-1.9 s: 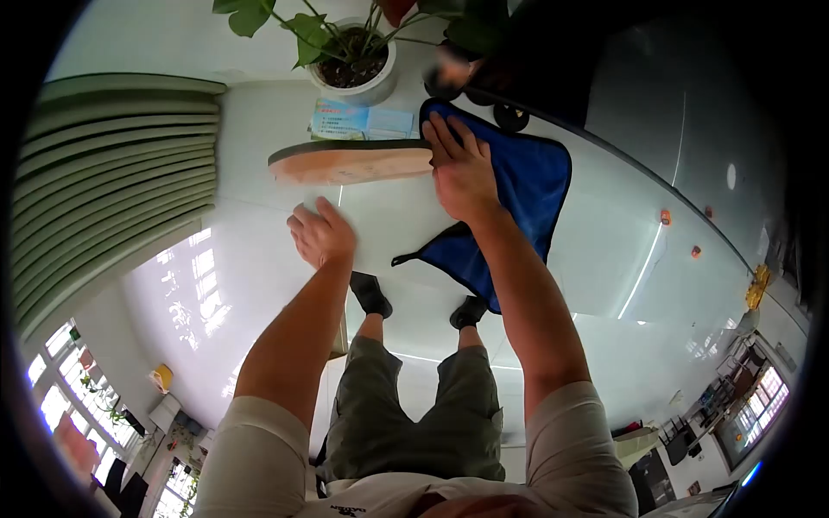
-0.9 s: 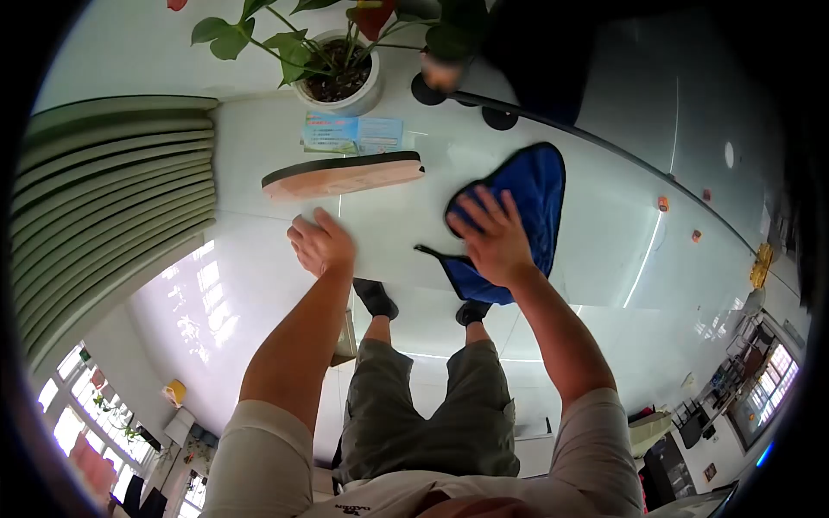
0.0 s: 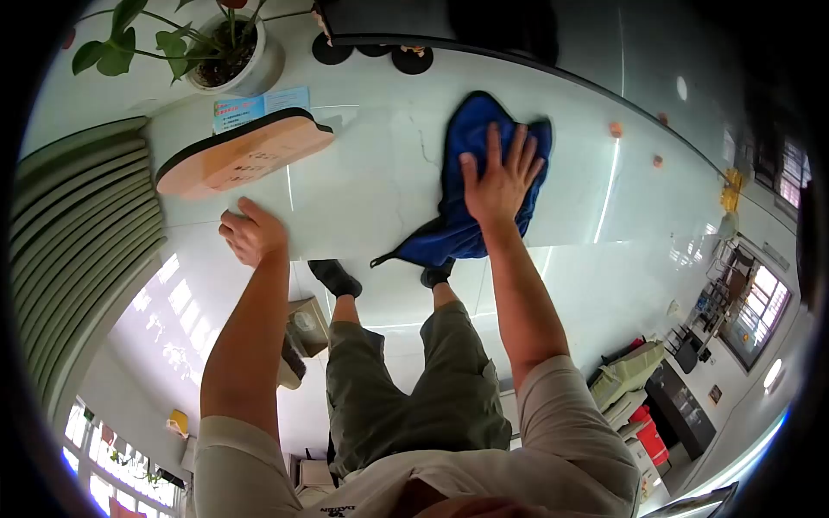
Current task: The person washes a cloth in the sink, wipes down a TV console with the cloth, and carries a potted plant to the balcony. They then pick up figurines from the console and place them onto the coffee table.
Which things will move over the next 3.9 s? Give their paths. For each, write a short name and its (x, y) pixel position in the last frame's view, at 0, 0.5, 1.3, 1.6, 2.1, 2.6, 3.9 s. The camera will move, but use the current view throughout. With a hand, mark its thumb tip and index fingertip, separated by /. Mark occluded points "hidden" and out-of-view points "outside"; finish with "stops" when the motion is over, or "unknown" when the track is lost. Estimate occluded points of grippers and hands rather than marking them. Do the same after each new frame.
blue and dark grey cloth: (482, 181) (431, 189) (438, 196) (579, 209) (456, 199) (517, 177) (408, 205)
left hand: (243, 199)/(234, 214) (243, 199)/(232, 215) (242, 200)/(231, 216) (241, 199)/(231, 216) (244, 200)/(233, 215) (243, 200)/(233, 215) (230, 187)/(197, 163)
right hand: (455, 156)/(481, 125) (396, 195)/(402, 157) (389, 211)/(390, 172) (587, 175)/(604, 162) (399, 206)/(412, 169) (513, 128)/(539, 110) (362, 207)/(367, 182)

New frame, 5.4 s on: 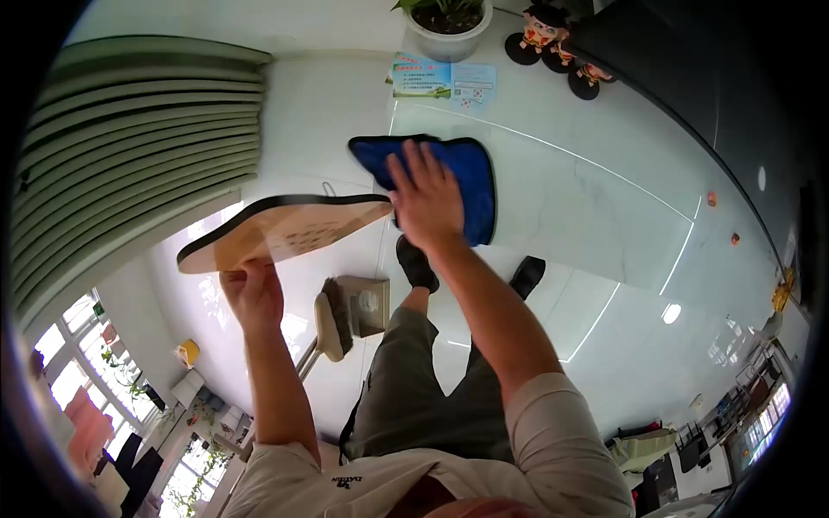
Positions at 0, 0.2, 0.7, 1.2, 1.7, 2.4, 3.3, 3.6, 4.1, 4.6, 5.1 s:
blue and dark grey cloth: (440, 181) (550, 208) (655, 255) (667, 254) (680, 329) (639, 369) (647, 304) (699, 330) (651, 317) (614, 264) (588, 247)
peach calligraphy plaque: (285, 232) (293, 229) (417, 180) (451, 169) (470, 175) stops
left hand: (244, 267)/(244, 235) (253, 258)/(255, 234) (370, 202)/(365, 192) (401, 184)/(394, 175) (440, 200)/(409, 161) (604, 339)/(606, 272) (601, 296)/(602, 279) (647, 314)/(656, 302) (570, 385)/(593, 374) (580, 277)/(579, 266) (560, 229)/(563, 206)
right hand: (397, 193)/(399, 158) (517, 207)/(542, 174) (657, 230)/(683, 230) (634, 261)/(642, 260) (696, 370)/(702, 350) (682, 400)/(677, 370) (673, 327)/(683, 324) (720, 356)/(726, 358) (659, 390)/(667, 388) (643, 288)/(645, 286) (614, 274)/(629, 265)

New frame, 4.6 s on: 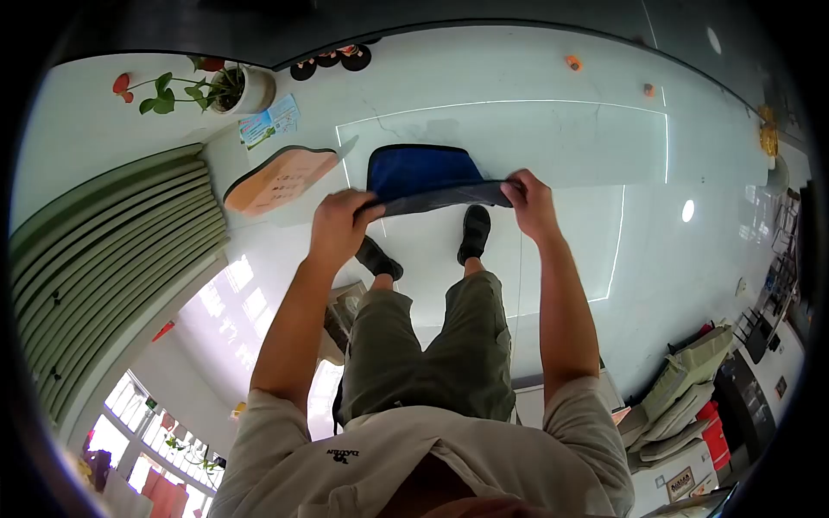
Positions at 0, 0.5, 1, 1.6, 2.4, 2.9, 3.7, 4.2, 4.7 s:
blue and dark grey cloth: (430, 181) (432, 178) (422, 260) (441, 271) (461, 150) (387, 143) (350, 166) (278, 190) (262, 200)
peach calligraphy plaque: (278, 180) (278, 180) (278, 180) (278, 180) (278, 180) (278, 180) (278, 194) (242, 242) (226, 260)
left hand: (379, 207)/(373, 200) (392, 177)/(386, 159) (403, 301)/(423, 304) (403, 318)/(415, 303) (415, 161)/(400, 125) (394, 224)/(393, 204) (258, 218)/(255, 212) (228, 262)/(221, 254) (215, 277)/(208, 269)
right hand: (506, 187)/(510, 184) (483, 189)/(496, 174) (464, 258)/(464, 248) (453, 263)/(450, 242) (520, 146)/(523, 150) (422, 145)/(426, 137) (374, 169)/(376, 124) (311, 192)/(308, 150) (281, 163)/(276, 133)

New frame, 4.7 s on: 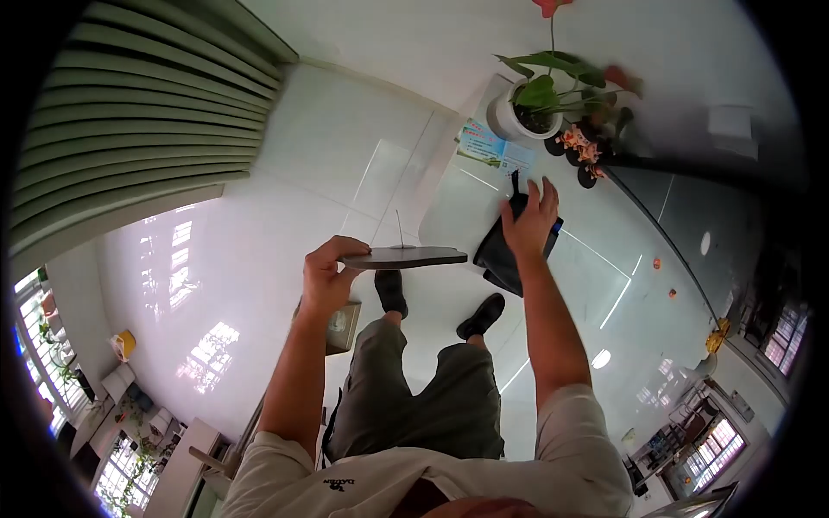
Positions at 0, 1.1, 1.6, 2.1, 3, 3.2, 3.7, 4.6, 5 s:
peach calligraphy plaque: (403, 258) (456, 349) (348, 311) (303, 321) (213, 400) (194, 418) (263, 363) (197, 457) (245, 392)
light blue leaflet: (495, 149) (431, 303) (350, 276) (313, 290) (199, 354) (169, 368) (230, 339) (199, 454) (237, 401)
red anthurium in a white pot: (528, 113) (528, 113) (527, 116) (524, 113) (445, 216) (433, 195) (383, 141) (220, 309) (215, 281)
left hand: (363, 264)/(364, 249) (413, 353)/(418, 334) (310, 319)/(311, 295) (277, 328)/(276, 306) (198, 418)/(183, 401) (189, 436)/(171, 422) (261, 392)/(247, 387) (218, 474)/(217, 476) (259, 402)/(257, 406)
right hand: (504, 203)/(530, 182) (461, 316)/(463, 294) (506, 131)/(564, 129) (497, 108)/(556, 106) (418, 282)/(501, 169) (418, 279)/(473, 141) (389, 192)/(382, 91) (241, 342)/(155, 330) (230, 299)/(190, 287)

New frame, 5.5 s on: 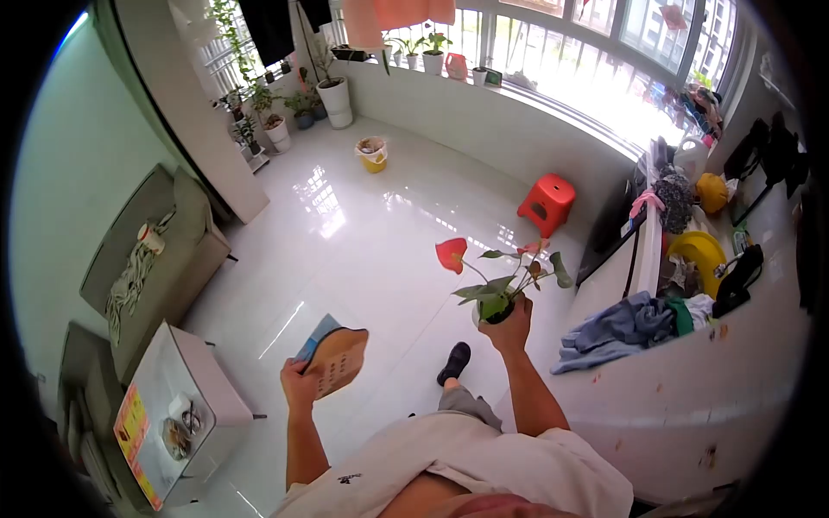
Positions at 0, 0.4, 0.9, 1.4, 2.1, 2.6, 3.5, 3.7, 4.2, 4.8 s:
peach calligraphy plaque: (335, 361) (377, 337) (397, 146) (422, 106) (418, 94) (429, 91) (440, 80) (445, 77) (453, 75) (457, 64)
light blue leaflet: (317, 335) (359, 318) (392, 132) (416, 97) (407, 87) (414, 85) (427, 73) (432, 71) (440, 70) (446, 62)
red anthurium in a white pot: (495, 306) (533, 292) (519, 137) (516, 96) (494, 75) (491, 78) (494, 80) (498, 79) (498, 87) (482, 52)
left hand: (319, 367)/(314, 358) (367, 343)/(359, 342) (389, 144)/(385, 142) (414, 103)/(411, 102) (413, 91)/(408, 91) (426, 85)/(421, 88) (439, 74)/(434, 76) (444, 72)/(438, 73) (453, 71)/(448, 71) (459, 64)/(453, 63)
right hand: (484, 320)/(511, 294) (525, 303)/(543, 281) (516, 155)/(527, 134) (519, 115)/(520, 100) (501, 85)/(494, 75) (498, 86)/(488, 79) (494, 91)/(499, 85) (498, 87)/(503, 84) (511, 88)/(508, 94) (477, 81)/(471, 81)

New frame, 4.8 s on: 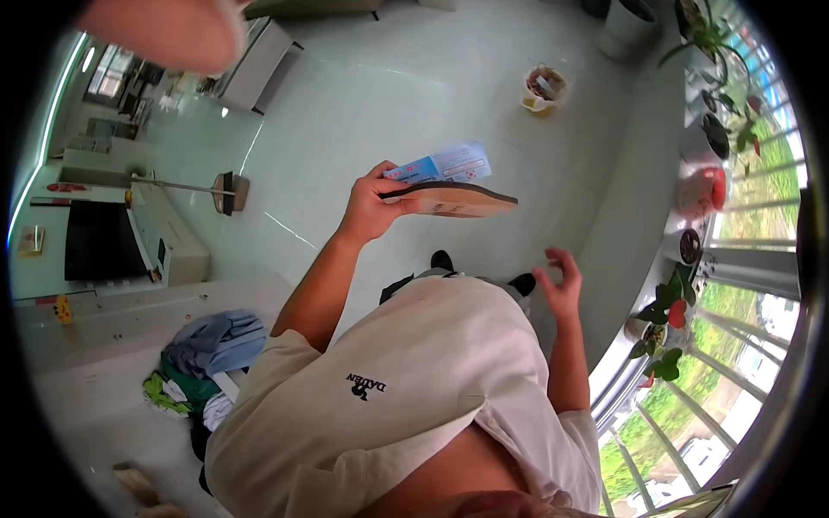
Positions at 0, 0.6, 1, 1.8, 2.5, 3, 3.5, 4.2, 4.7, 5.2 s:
peach calligraphy plaque: (449, 199) (319, 185) (268, 193) (217, 159) (155, 221) (139, 247) (131, 260) (119, 273) (119, 269) (122, 254)
light blue leaflet: (440, 166) (295, 143) (241, 180) (190, 223) hidden hidden hidden hidden hidden hidden
left hand: (417, 206)/(417, 189) (293, 200)/(300, 195) (240, 215)/(259, 211) (184, 233)/(199, 228) (147, 235)/(155, 233) (136, 256)/(142, 255) (129, 268)/(134, 267) (117, 280)/(121, 280) (116, 274)/(121, 273) (119, 256)/(124, 256)
right hand: (539, 269)/(550, 253) (365, 192)/(360, 179) (297, 147)/(293, 162) (223, 129)/(222, 142) (155, 197)/(161, 203) (71, 191)/(67, 213) (71, 199)/(66, 215) (53, 216)/(48, 215) (52, 207)/(49, 207) (98, 237)/(97, 242)

